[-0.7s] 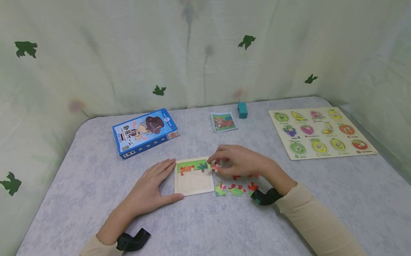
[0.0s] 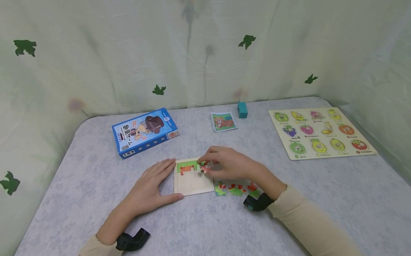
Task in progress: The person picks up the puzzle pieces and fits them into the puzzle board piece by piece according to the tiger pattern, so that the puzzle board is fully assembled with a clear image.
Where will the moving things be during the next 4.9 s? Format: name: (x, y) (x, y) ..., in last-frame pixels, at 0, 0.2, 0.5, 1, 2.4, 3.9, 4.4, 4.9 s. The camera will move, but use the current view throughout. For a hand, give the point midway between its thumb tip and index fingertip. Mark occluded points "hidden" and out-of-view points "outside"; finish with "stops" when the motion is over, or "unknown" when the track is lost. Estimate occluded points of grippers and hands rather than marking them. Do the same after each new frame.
tiger cheek puzzle piece with green edge: (204, 169) (200, 169) (197, 171) (190, 174) (182, 178) stops
right hand: (196, 169) (193, 169) (190, 171) (183, 175) (178, 178) (194, 171) (204, 167) (214, 166)

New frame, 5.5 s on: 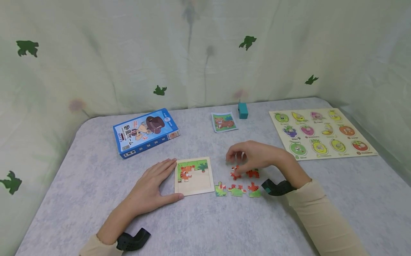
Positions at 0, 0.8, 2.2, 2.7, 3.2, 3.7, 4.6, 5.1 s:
orange tiger face puzzle piece: (236, 172) (236, 172) (234, 171) (232, 170) (229, 168) (222, 166) (210, 167) (203, 169)
right hand: (225, 169) (229, 173) (229, 171) (228, 170) (224, 167) (218, 164) (205, 165) (198, 167)

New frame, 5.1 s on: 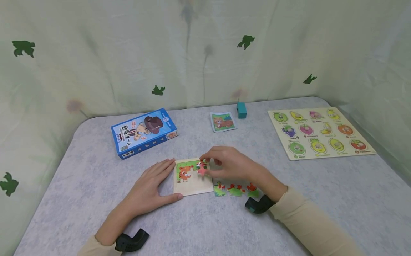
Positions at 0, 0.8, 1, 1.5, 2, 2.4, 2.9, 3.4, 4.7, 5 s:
orange tiger face puzzle piece: (202, 169) (193, 174) stops
right hand: (197, 167) (189, 174) (188, 176) (188, 177) (188, 177) (189, 176) (195, 172) (202, 167) (229, 164) (235, 166)

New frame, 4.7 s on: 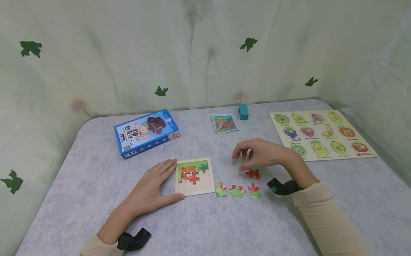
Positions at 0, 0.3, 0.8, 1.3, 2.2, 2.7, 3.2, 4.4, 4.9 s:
orange striped tiger body puzzle piece: (253, 174) (253, 174) (252, 173) (249, 171) (241, 168) (241, 167) (239, 166) (229, 162) (224, 165)
right hand: (231, 165) (236, 167) (241, 172) (239, 172) (235, 169) (236, 169) (235, 168) (224, 164) (219, 165)

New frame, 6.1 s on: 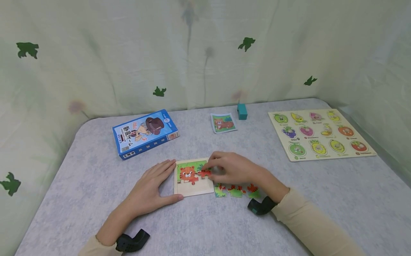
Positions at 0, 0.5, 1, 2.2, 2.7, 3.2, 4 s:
right hand: (200, 175) (198, 177) (198, 177) (208, 181) (213, 192) stops

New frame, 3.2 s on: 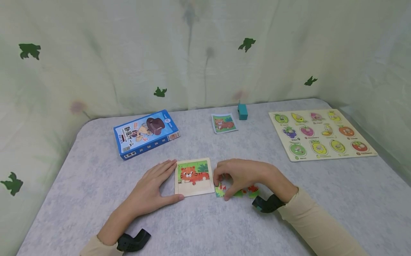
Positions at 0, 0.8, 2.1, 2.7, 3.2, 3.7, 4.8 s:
green corner puzzle piece with tiger paw: (220, 191) (220, 190) (217, 185) (210, 182) (201, 182) (193, 183) (184, 188)
right hand: (214, 194) (215, 192) (210, 185) (203, 182) (194, 183) (187, 184) (180, 190)

